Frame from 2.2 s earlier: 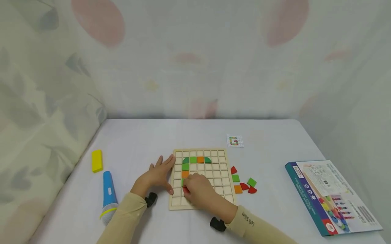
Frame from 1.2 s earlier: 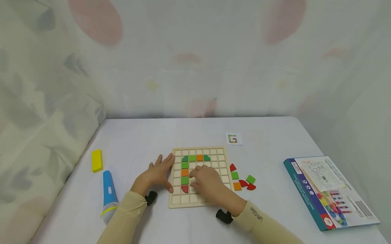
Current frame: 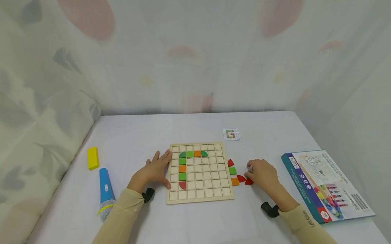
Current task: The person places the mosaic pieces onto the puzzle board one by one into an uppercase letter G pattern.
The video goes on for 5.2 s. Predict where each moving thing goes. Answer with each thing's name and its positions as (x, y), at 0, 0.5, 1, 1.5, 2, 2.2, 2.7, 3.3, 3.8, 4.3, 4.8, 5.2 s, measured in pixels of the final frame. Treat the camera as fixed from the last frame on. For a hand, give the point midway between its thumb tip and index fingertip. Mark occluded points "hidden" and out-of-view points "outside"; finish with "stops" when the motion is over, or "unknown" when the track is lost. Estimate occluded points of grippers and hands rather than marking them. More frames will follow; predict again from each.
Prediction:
green square tile: (250, 170) (245, 169) (205, 180) (190, 184) stops
orange square tile: (235, 182) (235, 182) (235, 182) (235, 182) (235, 182) (235, 182) (234, 181) (234, 177) (211, 181) (199, 184) stops
right hand: (242, 174) (237, 171) (198, 181) (183, 187) (184, 186) (193, 183) (226, 182) (228, 179) (206, 181) (194, 185) (196, 185) (213, 178)

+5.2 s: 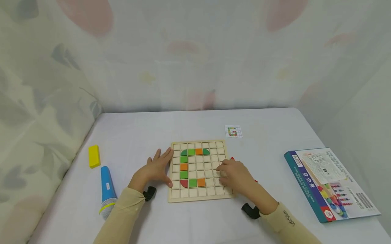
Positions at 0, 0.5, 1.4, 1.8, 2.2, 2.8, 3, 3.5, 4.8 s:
red quarter-circle tile: (245, 176) (245, 175) (244, 175) (244, 176) (243, 177) (214, 182) (212, 182) stops
right hand: (215, 177) (235, 176) (238, 178) (239, 178) (237, 179) (209, 183) (206, 183) (203, 183) (230, 169)

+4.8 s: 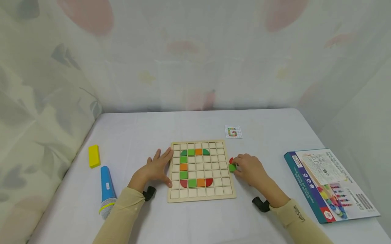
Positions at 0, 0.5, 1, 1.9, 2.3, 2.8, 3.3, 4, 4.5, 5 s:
green square tile: (232, 167) (212, 172) (209, 174) stops
red quarter-circle tile: (231, 161) (231, 161) (231, 161) (232, 162) (234, 162) (236, 164) (220, 161) (208, 164) stops
right hand: (230, 170) (211, 173) (206, 176) (229, 162) (229, 163) (232, 166) (214, 164) (202, 166) (201, 167) (223, 163)

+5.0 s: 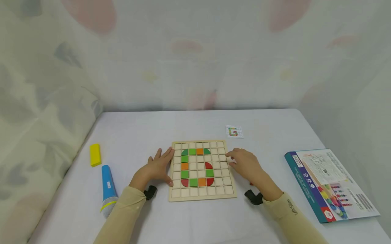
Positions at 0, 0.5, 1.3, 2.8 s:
red quarter-circle tile: (254, 182) (254, 181) (251, 180) (209, 165)
right hand: (223, 162) (247, 183) (245, 180) (206, 168)

